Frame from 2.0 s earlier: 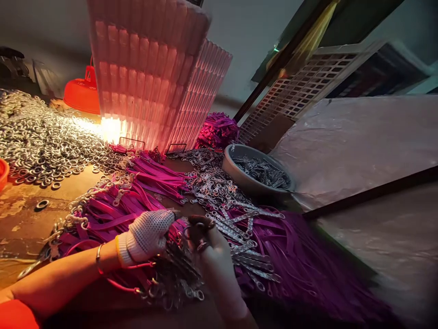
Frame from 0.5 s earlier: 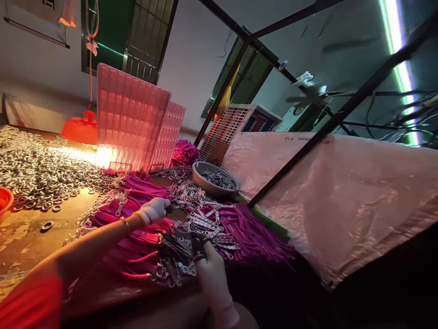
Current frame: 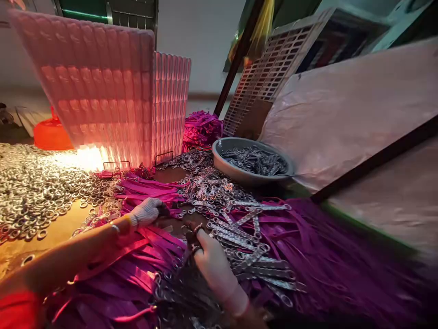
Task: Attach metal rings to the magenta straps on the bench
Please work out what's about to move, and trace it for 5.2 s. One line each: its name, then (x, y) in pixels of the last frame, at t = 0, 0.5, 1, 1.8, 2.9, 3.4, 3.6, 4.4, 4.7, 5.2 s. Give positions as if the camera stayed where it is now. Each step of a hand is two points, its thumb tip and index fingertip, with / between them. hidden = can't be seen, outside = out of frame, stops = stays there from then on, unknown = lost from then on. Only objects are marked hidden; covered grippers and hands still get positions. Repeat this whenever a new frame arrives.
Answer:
small metal hook tool: (192, 237) (160, 247) (165, 261) (221, 222) hidden (192, 249) (194, 276) (188, 237) (183, 241) (175, 253)
magenta strap: hidden (137, 252) (139, 261) (137, 252) hidden hidden hidden hidden hidden hidden
magenta strap: hidden hidden hidden hidden hidden (160, 217) (160, 240) (171, 248) (169, 249) (154, 234)
right hand: (196, 247)/(182, 233) (170, 255)/(163, 253) (180, 275)/(170, 267) (230, 227)/(225, 222) (160, 315)/(166, 315) (201, 256)/(188, 247) (204, 299)/(189, 285) (195, 245)/(186, 241) (192, 250)/(185, 250) (184, 258)/(177, 258)

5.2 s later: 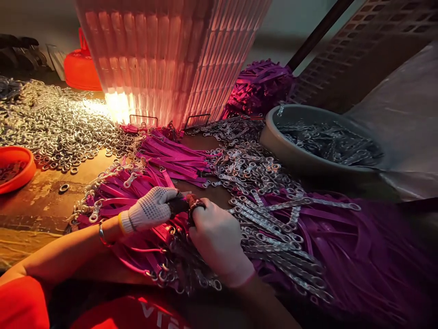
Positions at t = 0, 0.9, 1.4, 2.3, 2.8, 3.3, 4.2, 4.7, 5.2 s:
small metal hook tool: (192, 211) (186, 211) (191, 212) (200, 214) (194, 210) (223, 199) (184, 210) (178, 216) hidden
magenta strap: (171, 192) (180, 198) (171, 196) hidden hidden hidden hidden hidden hidden
magenta strap: hidden hidden hidden hidden hidden (181, 176) (162, 187) (161, 188) (167, 184)
left hand: (189, 206)/(179, 214) (170, 206)/(177, 211) unknown
right hand: (201, 218)/(194, 216) (197, 217)/(194, 214) (256, 208)/(250, 205) (198, 211)/(190, 199) (192, 215)/(185, 213) (226, 199)/(216, 197) (192, 218)/(185, 213) (186, 222)/(182, 217) (220, 221)/(216, 216)

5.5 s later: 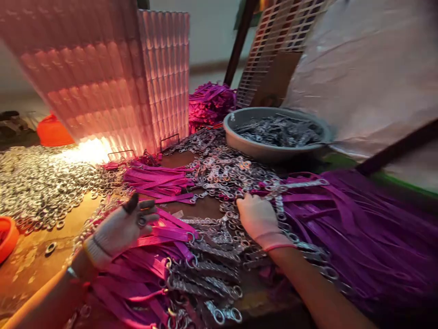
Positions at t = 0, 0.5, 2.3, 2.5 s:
small metal hook tool: hidden hidden (215, 221) (196, 219)
left hand: (141, 199)/(154, 206) (158, 233)/(158, 204) unknown
right hand: (245, 204)/(242, 207) (203, 221)/(186, 209) (223, 230)/(206, 221) (206, 229)/(192, 223)

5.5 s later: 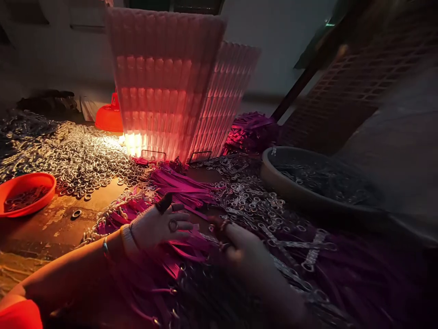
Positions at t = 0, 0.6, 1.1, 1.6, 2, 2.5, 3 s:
small metal hook tool: (220, 231) (201, 230) (203, 236) (206, 231) (221, 230) (203, 220) hidden
magenta strap: hidden hidden hidden hidden (193, 188) (195, 212) (176, 218)
left hand: (174, 195)/(187, 207) (191, 227)/(190, 216) (198, 231)/(198, 212) (209, 208)/(208, 207) (208, 188)/(208, 188) (202, 208)/(192, 216) (178, 242)/(183, 247)
right hand: (227, 239)/(211, 229) (201, 237)/(188, 219) (206, 242)/(193, 228) (215, 232)/(210, 234) (228, 241)/(213, 229) (213, 231)/(201, 225) (201, 244)/(192, 241)

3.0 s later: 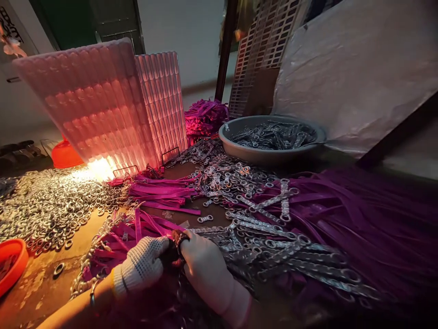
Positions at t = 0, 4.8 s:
right hand: (188, 249)/(181, 249) (267, 200)/(254, 193)

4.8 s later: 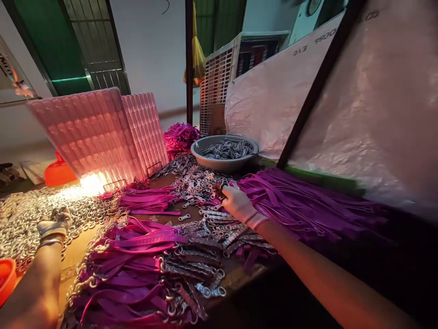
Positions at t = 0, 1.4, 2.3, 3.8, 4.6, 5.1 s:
small metal hook tool: hidden (163, 204) hidden (109, 215) (136, 204) (173, 197)
handful of metal rings: hidden (148, 223) (117, 225) hidden hidden hidden
metal ring: hidden hidden hidden (66, 227) (128, 211) (163, 193)
right hand: (224, 196)/(216, 193) (160, 207)/(155, 204) (111, 227)/(105, 217) (106, 220)/(104, 215) (134, 207)/(131, 205) (170, 198)/(170, 200)

